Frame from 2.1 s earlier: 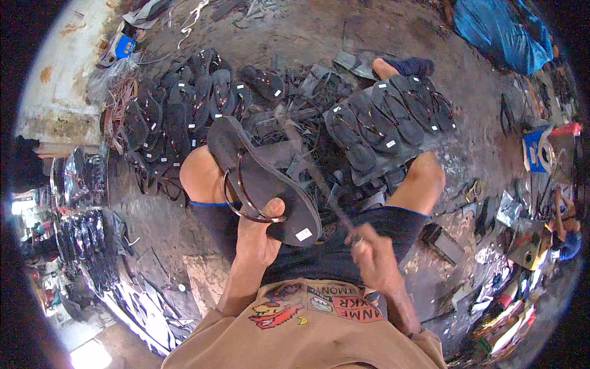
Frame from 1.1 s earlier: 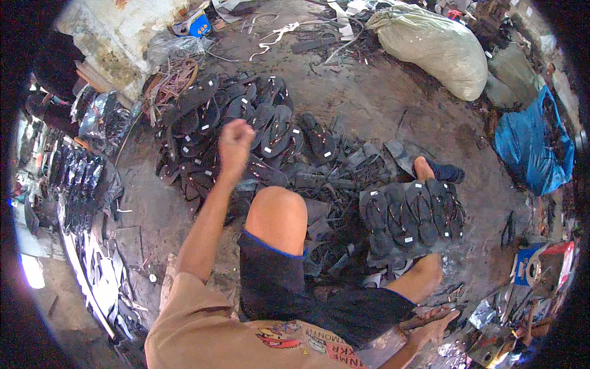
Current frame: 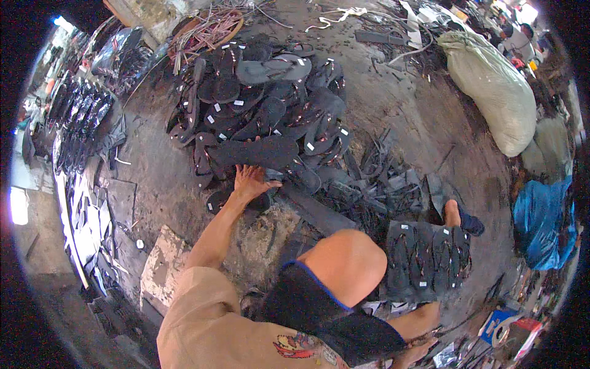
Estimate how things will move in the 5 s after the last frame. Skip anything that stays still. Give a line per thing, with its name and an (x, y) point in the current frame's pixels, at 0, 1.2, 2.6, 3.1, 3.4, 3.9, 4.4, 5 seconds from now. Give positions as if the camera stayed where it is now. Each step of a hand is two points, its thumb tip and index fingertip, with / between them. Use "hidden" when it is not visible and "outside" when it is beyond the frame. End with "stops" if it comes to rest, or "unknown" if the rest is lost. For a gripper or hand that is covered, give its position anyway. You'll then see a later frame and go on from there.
black flip-flop: hidden hidden (249, 159) (237, 176) (223, 158) (214, 177) (242, 185) (207, 69)
pile of black flip-flops: (261, 111) (277, 82) (273, 86) stops
left hand: (281, 188)/(265, 159) (283, 109)/(285, 102) (262, 175)/(233, 170) (226, 176)/(217, 167) (217, 162)/(205, 161) (209, 185)/(203, 178) (225, 194)/(222, 187) (194, 92)/(187, 92)
right hand: (436, 340)/(426, 335) (426, 347)/(430, 348) (433, 336)/(438, 333) (437, 335)/(432, 331) (434, 330)/(430, 328) (438, 334)/(427, 330) (434, 333)/(429, 327) (423, 331)/(425, 331)

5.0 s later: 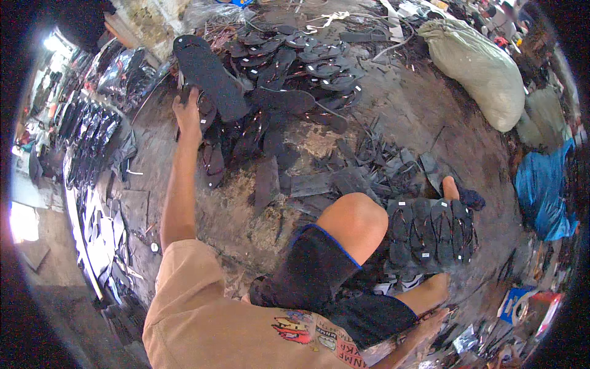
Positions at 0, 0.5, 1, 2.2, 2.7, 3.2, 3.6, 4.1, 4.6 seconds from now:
long knife: hidden (459, 308) (451, 312) (460, 320) (468, 316) (447, 315) outside (403, 330) (382, 349)
rubber sheet of flip-flops: (431, 234) (431, 234) (431, 234) (431, 234) (431, 234) (431, 234) (431, 234) (447, 236) (445, 226)
black flip-flop: (400, 234) (400, 234) (400, 234) (400, 234) (400, 234) (400, 234) (400, 234) (403, 221) (408, 191)
black flip-flop: (422, 232) (422, 232) (422, 232) (422, 232) (422, 232) (422, 232) (422, 232) (425, 225) (428, 205)
black flip-flop: (210, 78) (270, 78) (270, 78) (270, 78) (270, 78) hidden hidden hidden hidden
heap of rubber scraps: (360, 171) (375, 180) (383, 178) (393, 178) (379, 175) (390, 193) (416, 211) stops
left hand: (200, 99)/(194, 100) (289, 182)/(281, 164) (353, 205)/(347, 186) (396, 154)/(393, 138) (319, 190)/(308, 169) (341, 195)/(345, 185) (358, 160)/(358, 155) (396, 216)/(396, 221) (403, 185)/(401, 186)
right hand: (439, 311)/(441, 311) (444, 319)/(433, 321) (443, 322)/(431, 324) (441, 327)/(435, 327) (444, 323)/(440, 323) (436, 322)/(433, 321) outside (382, 347)/(379, 345) (375, 358)/(373, 356)

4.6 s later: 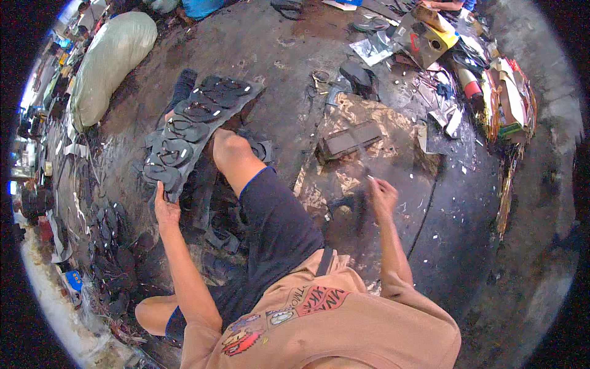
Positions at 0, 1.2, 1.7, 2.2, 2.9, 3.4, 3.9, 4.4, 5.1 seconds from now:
long knife: (361, 166) (381, 126) (360, 153) (366, 167) (379, 117) (287, 137) (194, 193) hidden hidden
rubber sheet of flip-flops: (194, 127) (192, 117) (192, 117) (189, 122) (193, 126) (186, 143) (180, 152) stops
black flip-flop: (164, 175) (175, 181) (175, 181) (169, 177) (179, 172) (166, 185) (164, 197) (172, 204) (161, 223)
black flip-flop: (173, 152) (177, 154) (177, 154) (171, 150) (182, 150) (175, 161) (173, 172) (178, 177) (181, 180)
left hand: (162, 179)/(169, 175) (323, 218)/(329, 209) (245, 221)/(250, 216) (158, 180)/(171, 173) (181, 167)/(186, 181) (165, 182)/(173, 196) (164, 192)/(176, 195) (172, 197)/(182, 199) (160, 222)/(171, 222)
right hand: (373, 175)/(373, 175) (381, 171)/(384, 155) (366, 183)/(369, 171) (374, 181)/(372, 183) (381, 154)/(386, 140) (290, 174)/(285, 161) (215, 214)/(232, 217) (212, 204)/(218, 201) (167, 190)/(170, 181)

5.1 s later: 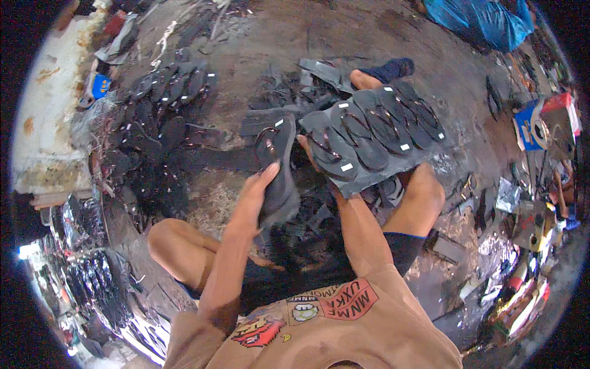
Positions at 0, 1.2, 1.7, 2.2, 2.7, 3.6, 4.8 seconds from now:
long knife: hidden (301, 249) (315, 246) (329, 242) (287, 196) hidden (253, 214)
black flip-flop: (276, 166) (275, 292) (232, 220) (231, 209) (263, 215) (260, 236) (265, 280)
left hand: (277, 166)/(283, 171) (270, 255)/(269, 243) (216, 229)/(224, 211) (261, 220)/(256, 201) (297, 251)/(286, 224) (279, 265)/(268, 246) (247, 238)/(253, 217)
right hand: (308, 140)/(313, 131) (339, 281)/(346, 274) (335, 171)/(325, 171) (355, 287)/(354, 281) (333, 244)/(339, 234) (285, 175)/(289, 179) (311, 254)/(325, 240)

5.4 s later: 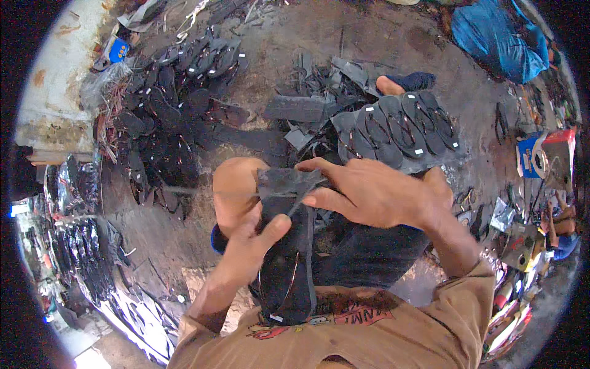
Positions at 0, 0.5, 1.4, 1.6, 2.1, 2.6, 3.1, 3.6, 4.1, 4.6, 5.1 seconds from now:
long knife: (244, 195) (329, 168) (469, 215) (486, 221) (389, 195) (334, 194) (340, 176) (349, 147) (364, 94) (325, 247) (325, 251)
rubber sheet of flip-flops: (395, 132) (395, 132) (395, 132) (395, 132) (359, 135) (353, 136) (357, 134) (372, 142) (364, 137) stops
black flip-flop: (286, 254) (263, 162) (185, 144) hidden hidden hidden hidden hidden hidden hidden hidden
black flip-flop: (353, 140) (353, 140) (353, 140) (353, 140) (302, 148) (298, 154) (299, 154) (284, 184) (324, 262) (286, 290) (285, 276)
left hand: (282, 217)/(276, 190) (279, 155)/(283, 145) (201, 159)/(209, 144) (319, 141)/(316, 137) (311, 146)/(297, 152) (310, 158)/(304, 162) (310, 160)/(306, 161) (278, 193)/(278, 190) (305, 219)/(284, 188) (271, 209)/(290, 220) (275, 212)/(285, 208)
right hand: (314, 198)/(314, 167) (349, 232)/(353, 226) (439, 222)/(426, 223) (468, 231)/(458, 227) (381, 223)/(381, 220) (336, 214)/(346, 222) (338, 195)/(339, 183) (295, 156)/(303, 164) (321, 187)/(323, 176) (354, 289)/(356, 282) (352, 289)/(356, 280)

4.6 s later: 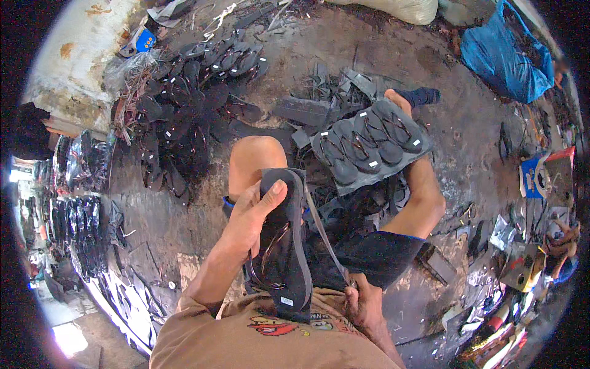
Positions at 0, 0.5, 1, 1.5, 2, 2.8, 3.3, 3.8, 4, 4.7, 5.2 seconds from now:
long knife: (324, 238) (324, 242) (271, 169) (440, 145) (343, 201) (309, 200) (265, 121) (337, 104) (336, 227) (263, 180) (315, 95)
black flip-flop: (281, 242) (282, 233) (295, 223) (280, 128) (305, 151) (277, 168) (273, 165) (296, 210) (278, 243) (277, 224) (244, 134)
left hand: (280, 175)/(295, 195) (283, 182)/(292, 186) (307, 194)/(302, 185) (286, 130)/(291, 120) (306, 158)/(305, 143) (285, 180)/(284, 172) (280, 189)/(275, 181) (288, 178)/(289, 170) (264, 186)/(275, 184) (282, 205)/(285, 193) (258, 170)/(281, 158)
right hand: (348, 283)/(351, 278) (346, 283)/(351, 277) (334, 179)/(331, 165) (423, 187)/(409, 183) (353, 253)/(358, 245) (331, 235)/(332, 233) (304, 159)/(314, 159) (323, 185)/(326, 172) (351, 261)/(344, 255) (321, 213)/(323, 202) (340, 185)/(332, 181)

